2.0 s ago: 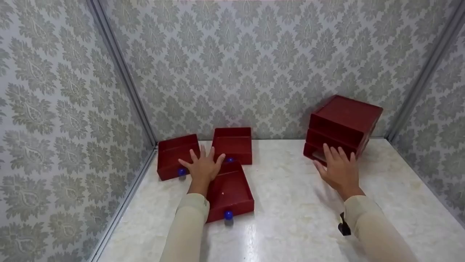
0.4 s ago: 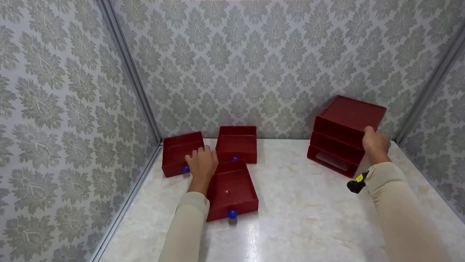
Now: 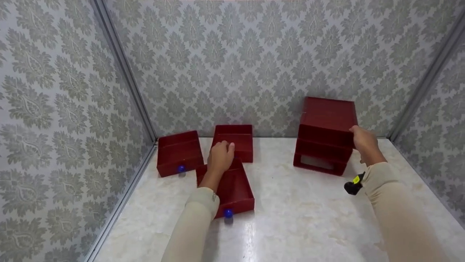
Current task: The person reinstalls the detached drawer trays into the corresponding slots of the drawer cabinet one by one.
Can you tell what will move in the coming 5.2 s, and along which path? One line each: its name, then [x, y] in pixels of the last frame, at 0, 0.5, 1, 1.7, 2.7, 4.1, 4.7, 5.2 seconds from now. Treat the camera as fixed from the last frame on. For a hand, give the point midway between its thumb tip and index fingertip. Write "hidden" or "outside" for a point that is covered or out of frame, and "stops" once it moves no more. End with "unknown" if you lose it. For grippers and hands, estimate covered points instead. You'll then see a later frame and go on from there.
red drawer cabinet: [326, 134] [307, 137] stops
red drawer tray with blue knob: [231, 189] [231, 189] [231, 189] [231, 189] [226, 189] [248, 203] [281, 209] [301, 205]
left hand: [228, 144] [273, 139] [278, 140] [261, 175] [234, 203] [258, 225] [290, 236] [310, 235]
right hand: [348, 129] [329, 131] stops

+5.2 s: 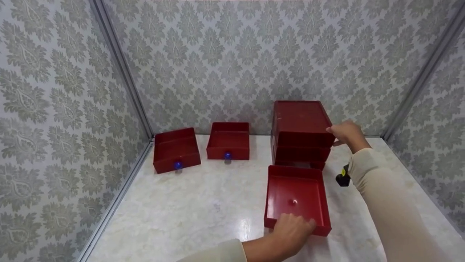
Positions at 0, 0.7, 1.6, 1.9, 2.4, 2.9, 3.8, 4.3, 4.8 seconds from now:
red drawer tray with blue knob: [296, 199] [304, 195] [303, 186] [303, 184] [304, 185] [302, 180] [300, 172] [299, 167] [299, 166]
left hand: [304, 230] [311, 222] unknown

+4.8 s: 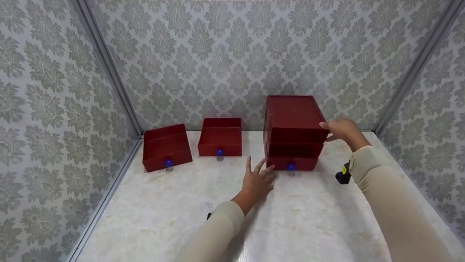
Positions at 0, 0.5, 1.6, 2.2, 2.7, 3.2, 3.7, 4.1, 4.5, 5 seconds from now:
red drawer tray with blue knob: [220, 137] [220, 137] [220, 138] [219, 139] [220, 140] [219, 138] [224, 147] [232, 155] [239, 166] [252, 183]
left hand: [271, 181] [256, 165] [222, 152] [217, 154] [218, 154] [215, 154] [218, 164] [227, 175] [237, 186] [250, 206]

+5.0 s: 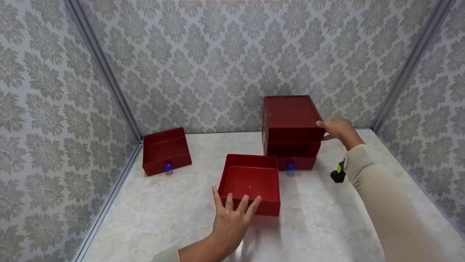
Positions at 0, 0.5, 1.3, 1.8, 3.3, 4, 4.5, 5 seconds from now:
red drawer tray with blue knob: [250, 183] [275, 191] [295, 182] [298, 179] [297, 166] [299, 168] [297, 166] [296, 163]
left hand: [249, 206] [274, 214] [295, 204] [299, 199] [303, 178] [310, 217] [302, 209] [304, 199]

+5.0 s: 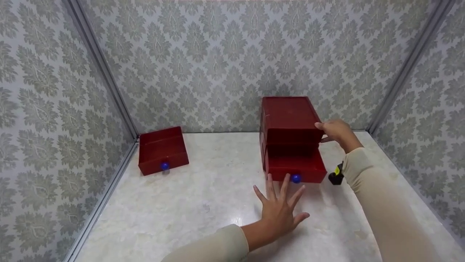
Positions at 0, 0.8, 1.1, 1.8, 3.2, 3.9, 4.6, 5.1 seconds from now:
red drawer tray with blue knob: [294, 164] [291, 153] stops
red drawer tray with blue knob: [163, 150] [163, 150] [163, 150] [163, 150] [163, 149] [162, 152] [181, 146] [206, 153]
left hand: [302, 200] [288, 177] [284, 172] [231, 157] [166, 161] [166, 164] [183, 160] [205, 171]

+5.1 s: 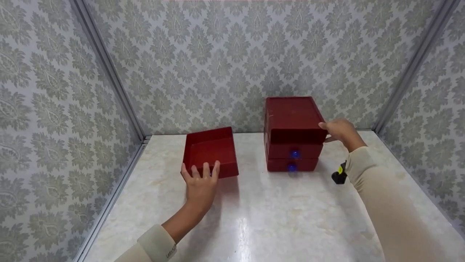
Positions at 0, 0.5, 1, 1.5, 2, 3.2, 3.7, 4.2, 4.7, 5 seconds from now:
red drawer tray with blue knob: [211, 154] [235, 171] [261, 182] [290, 184] [303, 175] [303, 163] [305, 160] [305, 158] [301, 156] [300, 151]
left hand: [210, 171] [235, 190] [260, 205] [289, 205] [305, 199] [308, 184] [315, 179] [314, 175] [310, 171] [307, 163]

